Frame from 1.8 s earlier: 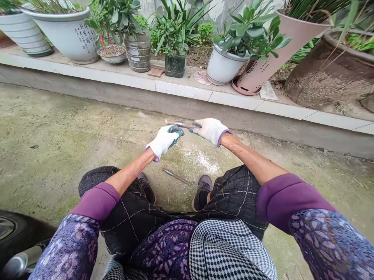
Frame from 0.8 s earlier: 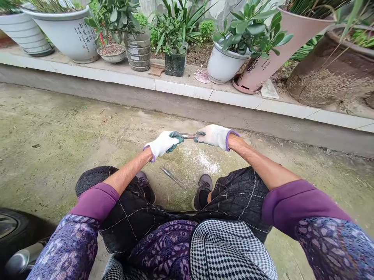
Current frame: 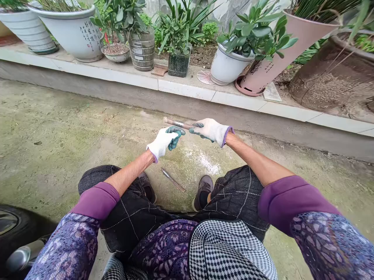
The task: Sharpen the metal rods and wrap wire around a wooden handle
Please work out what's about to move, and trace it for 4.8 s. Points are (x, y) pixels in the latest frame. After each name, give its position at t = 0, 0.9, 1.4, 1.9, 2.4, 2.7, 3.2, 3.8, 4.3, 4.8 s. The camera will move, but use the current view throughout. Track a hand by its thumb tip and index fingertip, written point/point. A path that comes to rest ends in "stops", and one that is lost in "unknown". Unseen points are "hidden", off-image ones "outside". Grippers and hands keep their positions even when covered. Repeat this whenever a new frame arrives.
wire-wrapped wooden handle: (185, 126) (188, 129) (187, 122) (185, 118) (189, 114) (191, 126) (194, 141) (191, 126) (193, 138) (187, 137)
thin rod with metallic tip: (173, 180) (172, 173) (173, 172) (171, 173) (172, 169) (171, 170) (172, 170) (169, 171) (170, 171) (167, 173)
left hand: (179, 136)/(183, 134) (179, 144)/(183, 139) (179, 117)/(181, 114) (178, 109)/(178, 112) (182, 131)/(186, 131) (180, 133)/(183, 134) (183, 143)/(185, 143) (179, 135)/(182, 135) (181, 141)/(183, 142) (179, 135)/(184, 133)
right hand: (190, 131)/(194, 134) (189, 134)/(189, 140) (193, 130)/(194, 129) (192, 125)/(194, 118) (195, 120)/(196, 123) (195, 132)/(192, 136) (198, 143)/(201, 143) (193, 131)/(193, 135) (199, 143)/(201, 144) (191, 139)/(193, 138)

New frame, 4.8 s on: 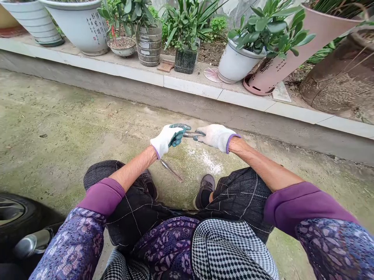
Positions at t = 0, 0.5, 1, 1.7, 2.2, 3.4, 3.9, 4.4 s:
wire-wrapped wooden handle: (192, 135) (198, 119) (198, 140) (198, 117) hidden (194, 125) (191, 132) (188, 128)
thin rod with metallic tip: (171, 170) (170, 172) (170, 171) (167, 173) (170, 172) (168, 174) (161, 179) (157, 182)
left hand: (185, 132)/(189, 130) (185, 136)/(189, 136) (185, 139)/(186, 141) (182, 133)/(186, 133) (184, 138)/(187, 139) (185, 136)/(190, 135) (184, 140)/(187, 140) (190, 129)/(186, 133)
right hand: (196, 137)/(197, 136) (200, 125)/(199, 129) (203, 145)/(206, 144) (200, 123)/(200, 127) unknown

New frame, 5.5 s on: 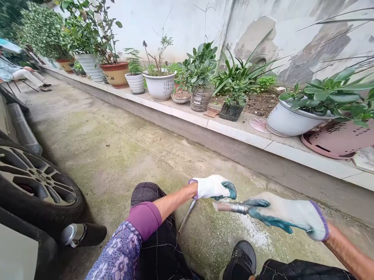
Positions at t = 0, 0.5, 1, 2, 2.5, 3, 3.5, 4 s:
wire-wrapped wooden handle: (245, 208) (237, 183) (233, 183) (241, 178) (241, 179) (245, 216) (242, 183) (244, 206)
thin rod with metallic tip: (187, 216) (183, 217) (181, 224) (178, 223) (179, 219) (178, 214) (178, 216) hidden
left hand: (231, 196)/(235, 198) (232, 189)/(230, 189) (229, 186)/(227, 186) (237, 192)/(243, 193) (233, 186)/(235, 189) (227, 196)/(230, 199) (232, 193)/(232, 194) (230, 198)/(234, 200)
right hand: (245, 215)/(252, 219) (237, 187)/(235, 185) (233, 184)/(230, 181) (241, 182)/(245, 185) (242, 184)/(249, 192) (245, 218)/(252, 221) (243, 187)/(244, 187) (245, 212)/(249, 216)

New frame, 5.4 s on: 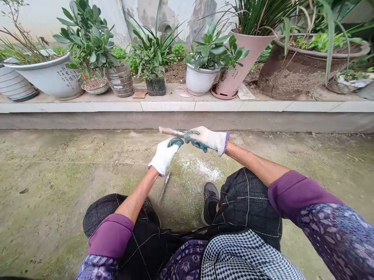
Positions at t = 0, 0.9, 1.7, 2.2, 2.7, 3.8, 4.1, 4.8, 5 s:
wire-wrapped wooden handle: (183, 135) (189, 142) (190, 161) (186, 151) (183, 141) (183, 145) (185, 143) (180, 149) (181, 150)
thin rod with metallic tip: (164, 189) (159, 193) (162, 184) (162, 184) (166, 180) hidden hidden hidden (159, 183)
left hand: (181, 144)/(182, 144) (188, 152)/(189, 153) (178, 156)/(182, 154) (181, 156)/(184, 154) (179, 156)/(181, 155) (182, 155)/(183, 154) (181, 155)/(185, 153) (181, 155)/(175, 156) (177, 154)/(174, 155)
right hand: (185, 137)/(187, 142) (190, 145)/(194, 144) (191, 166)/(195, 167) (190, 155)/(194, 154) (183, 146)/(186, 148) (186, 148)/(189, 150) (186, 147)/(188, 149) (183, 156)/(185, 158) (183, 156)/(185, 160)

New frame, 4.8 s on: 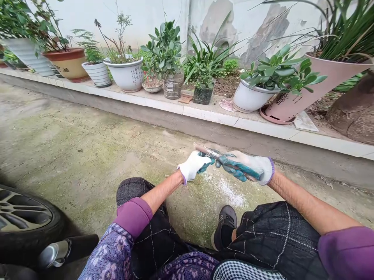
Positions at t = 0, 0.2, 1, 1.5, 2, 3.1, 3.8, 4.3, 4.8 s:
wire-wrapped wooden handle: (216, 156) (217, 157) (214, 159) (211, 144) (217, 148) (225, 151) (227, 150) (223, 142) (225, 173)
thin rod with metallic tip: hidden (187, 180) (186, 182) (188, 177) (195, 174) (203, 173) (205, 173) (203, 173) (201, 175)
left hand: (214, 162)/(208, 161) (211, 160)/(208, 160) (215, 163)/(215, 164) (211, 151)/(207, 152) (218, 152)/(214, 148) (220, 156)/(213, 151) (224, 156)/(220, 151) (224, 151)/(215, 149) (218, 165)/(218, 165)
right hand: (218, 164)/(218, 167) (219, 163)/(217, 168) (214, 166)/(215, 169) (222, 154)/(221, 151) (222, 156)/(216, 160) (230, 155)/(222, 162) (233, 155)/(222, 164) (226, 152)/(226, 151) (231, 181)/(224, 182)

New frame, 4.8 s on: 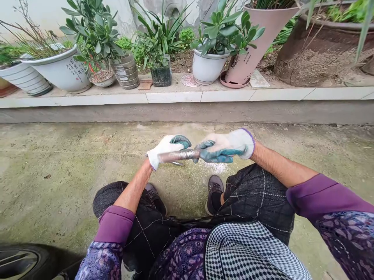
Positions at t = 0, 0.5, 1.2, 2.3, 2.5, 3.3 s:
wire-wrapped wooden handle: (193, 154) (192, 134) (189, 145) (177, 122) (178, 123) (188, 145)
left hand: (186, 148)/(187, 147) (188, 146)/(190, 145) (182, 146)/(183, 146) (175, 138)/(178, 136) (174, 140)/(177, 138) (181, 145)/(184, 144)
right hand: (198, 160)/(195, 162) (198, 139)/(199, 137) (192, 152)/(192, 153) (181, 128)/(184, 127) (181, 131)/(183, 132) (195, 149)/(196, 149)

